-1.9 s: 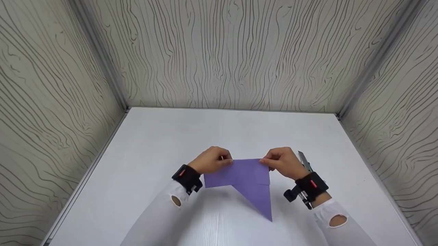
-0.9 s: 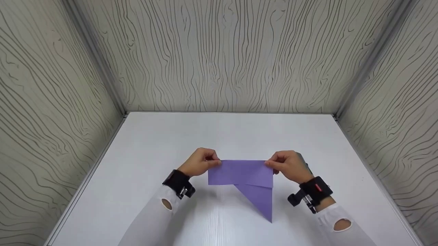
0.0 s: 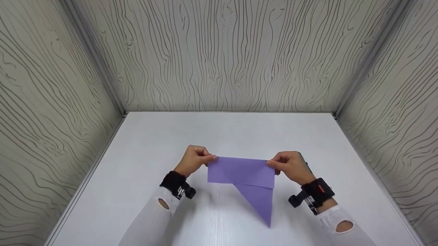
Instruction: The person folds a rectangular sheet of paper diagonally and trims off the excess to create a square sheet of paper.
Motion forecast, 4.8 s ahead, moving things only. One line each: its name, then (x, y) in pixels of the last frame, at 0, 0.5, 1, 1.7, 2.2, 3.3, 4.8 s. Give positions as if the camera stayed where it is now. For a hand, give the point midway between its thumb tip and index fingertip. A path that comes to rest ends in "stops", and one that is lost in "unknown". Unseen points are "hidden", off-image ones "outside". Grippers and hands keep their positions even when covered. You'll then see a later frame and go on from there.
folded purple paper sheet: (245, 177) (241, 180) (250, 162) (246, 173) (246, 174) (247, 174) (244, 172)
utility knife: (307, 170) (307, 170) (307, 170) (307, 170) (307, 170) (308, 172) (279, 177)
left hand: (219, 165) (222, 156) (227, 157) (244, 199) stops
right hand: (274, 170) (268, 180) (272, 171) (268, 185) (270, 187) (312, 182) (284, 187)

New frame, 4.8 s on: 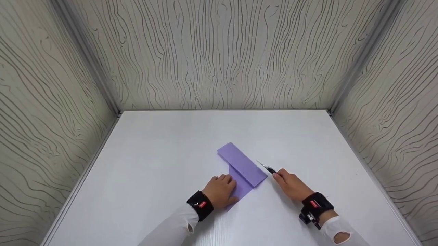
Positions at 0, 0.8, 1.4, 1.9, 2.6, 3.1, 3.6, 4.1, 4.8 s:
utility knife: (276, 174) (268, 192) (276, 187) (283, 182) (281, 183) (276, 184) (277, 184) (277, 183) (274, 186)
left hand: (241, 197) (241, 197) (241, 197) (241, 198) (253, 200) (246, 200) (245, 201) (245, 202) (243, 196)
right hand: (281, 184) (272, 203) (279, 197) (286, 193) (284, 193) (278, 193) (279, 193) (279, 191) (276, 195)

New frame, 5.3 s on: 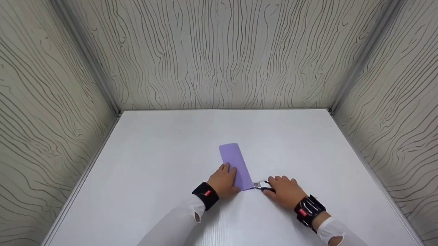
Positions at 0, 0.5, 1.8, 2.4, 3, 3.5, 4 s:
utility knife: (270, 186) (269, 186) (268, 183) (267, 181) (267, 180) stops
right hand: (272, 195) (271, 195) (270, 191) (269, 190) (270, 188) (269, 187) (268, 184)

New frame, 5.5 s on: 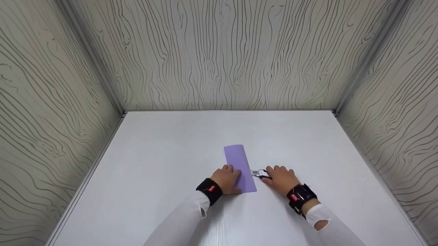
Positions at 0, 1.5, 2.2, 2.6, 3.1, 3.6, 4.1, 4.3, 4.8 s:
folded purple paper sheet: (239, 171) (239, 171) (239, 171) (239, 172) (239, 171) (239, 171) (239, 171) (239, 172) (239, 181)
utility knife: (268, 175) (266, 171) (266, 169) (266, 168) (265, 167) (265, 166) (265, 166) (265, 167) (267, 176)
right hand: (270, 182) (267, 178) (267, 177) (267, 176) (266, 175) (267, 174) (266, 173) (266, 175) (269, 184)

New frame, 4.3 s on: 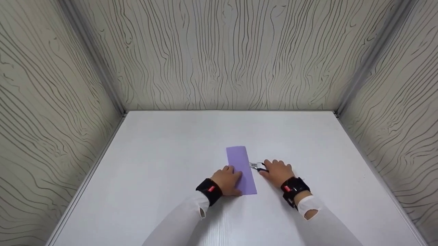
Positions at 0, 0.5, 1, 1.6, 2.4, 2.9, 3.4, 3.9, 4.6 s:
folded purple paper sheet: (240, 173) (239, 182) stops
utility knife: (266, 167) (268, 177) (269, 179) (267, 179) (266, 178) (266, 178) (267, 176) (267, 175) (265, 172)
right hand: (267, 175) (269, 185) (271, 185) (269, 187) (269, 187) (269, 186) (269, 185) (269, 184) (269, 182)

